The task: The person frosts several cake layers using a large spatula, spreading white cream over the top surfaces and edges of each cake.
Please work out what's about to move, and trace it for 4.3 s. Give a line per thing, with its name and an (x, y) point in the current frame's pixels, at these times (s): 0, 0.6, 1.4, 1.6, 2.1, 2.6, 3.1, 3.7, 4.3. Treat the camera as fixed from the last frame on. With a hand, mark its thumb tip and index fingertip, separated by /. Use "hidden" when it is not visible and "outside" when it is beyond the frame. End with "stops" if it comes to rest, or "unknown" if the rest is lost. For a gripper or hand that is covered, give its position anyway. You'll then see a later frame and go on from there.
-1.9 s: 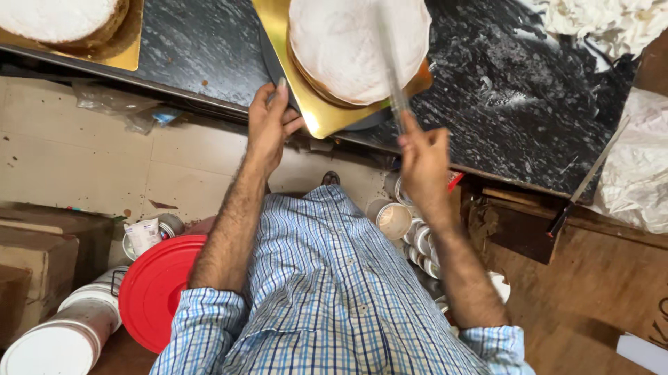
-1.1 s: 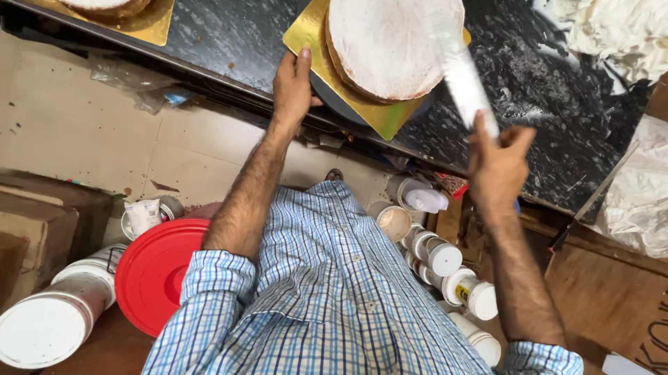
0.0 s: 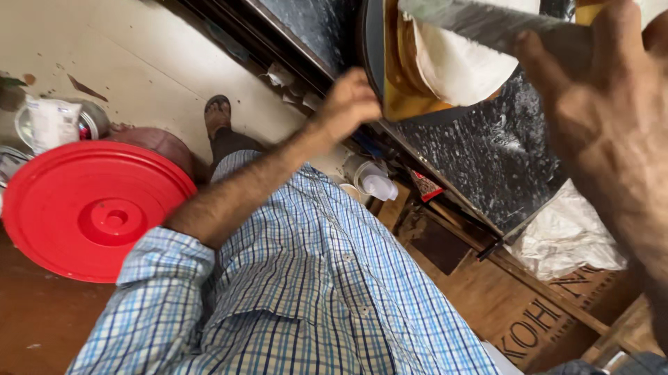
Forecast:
long metal spatula with blue handle: (517, 33) (503, 85) (539, 52) (472, 36) (488, 73) (410, 95) (500, 79) (504, 148) (518, 213)
white-frosted round cake on gold board: (464, 44) (469, 34) (419, 9) (420, 16) (408, 4) (427, 21) (457, 27) (453, 32) (400, 19)
dark grey round cake turntable: (376, 65) (370, 58) (382, 98) (380, 102) (371, 91) (359, 85) (363, 76) (362, 83) (399, 118)
left hand: (378, 109)/(378, 75) (350, 60)/(343, 17) (330, 29)/(338, 35) (333, 24)/(339, 29) (331, 7)/(333, 16) (362, 142)/(354, 99) (368, 128)/(376, 95) (318, 65)/(316, 19) (310, 33)/(313, 29)
right hand: (566, 69)/(543, 35) (552, 122)/(523, 88) (503, 103)/(524, 72) (461, 101)/(475, 65) (472, 136)/(488, 105) (392, 154)/(407, 122) (538, 111)/(501, 81) (536, 180)/(504, 151) (503, 235)/(506, 237)

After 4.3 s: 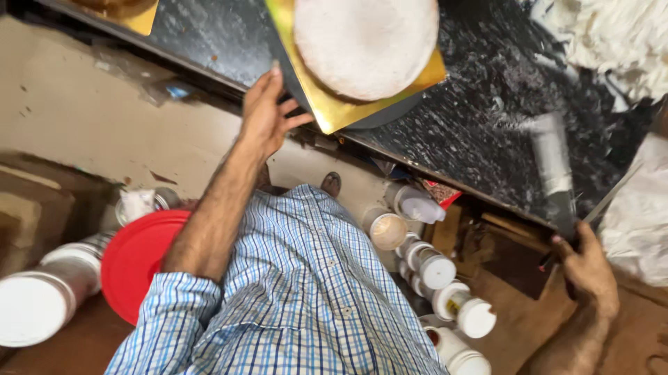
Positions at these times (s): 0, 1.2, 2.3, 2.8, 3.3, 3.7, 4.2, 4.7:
long metal spatula with blue handle: (557, 187) (583, 223) (561, 172) (404, 102) (527, 159) (497, 128) (558, 174) (412, 142)
white-frosted round cake on gold board: (365, 40) outside stops
dark grey round cake turntable: (376, 117) (364, 49) stops
left hand: (276, 70)/(287, 68) (319, 137)/(296, 113) (306, 108)/(305, 92) (299, 100)/(301, 87) (304, 91)/(303, 77) (303, 94)/(301, 71) (301, 106)/(294, 80) (312, 113)/(302, 83)
right hand: (546, 216)/(552, 219) (538, 237)/(551, 232) (544, 195)/(551, 189) (423, 151)/(433, 133) (486, 188)/(507, 169) (473, 167)/(492, 151) (537, 208)/(544, 197) (428, 196)/(440, 183)

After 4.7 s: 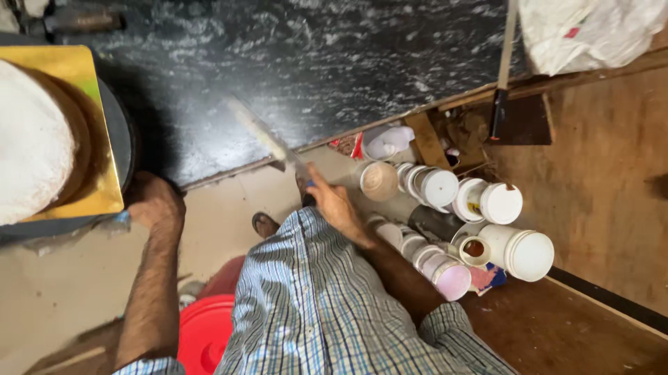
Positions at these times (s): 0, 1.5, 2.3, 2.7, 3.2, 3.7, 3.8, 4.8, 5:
long metal spatula with blue handle: (280, 149) outside outside outside (435, 10) (335, 95) (315, 104) outside outside
left hand: (178, 194)/(142, 183) (168, 211)/(121, 198) (150, 199)/(119, 190) (159, 193)/(134, 189) (161, 192)/(141, 188) (161, 192)/(136, 184) (166, 194)/(134, 182) (178, 195)/(150, 190) (174, 195)/(150, 192)
right hand: (334, 181)/(335, 161) (498, 5)/outside (449, 34)/(453, 23) outside (423, 61)/(441, 26) (353, 155)/(347, 122) (332, 154)/(326, 119) outside outside

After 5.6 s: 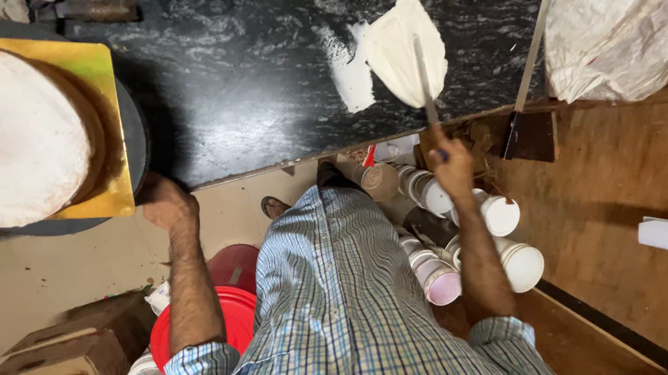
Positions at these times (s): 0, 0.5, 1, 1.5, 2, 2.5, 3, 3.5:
long metal spatula with blue handle: (429, 102) (479, 48) outside outside outside (413, 116) (391, 109) outside
left hand: (169, 189)/(148, 185) (176, 195)/(146, 184) (177, 204)/(139, 190) (185, 201)/(150, 189) (168, 188)/(154, 192) (176, 186)/(168, 183) (169, 170)/(167, 173) (197, 196)/(164, 187)
right hand: (437, 152)/(442, 125) (476, 74)/(490, 52) outside outside (486, 4)/outside (424, 139)/(419, 115) (409, 142)/(402, 118) (523, 8)/outside

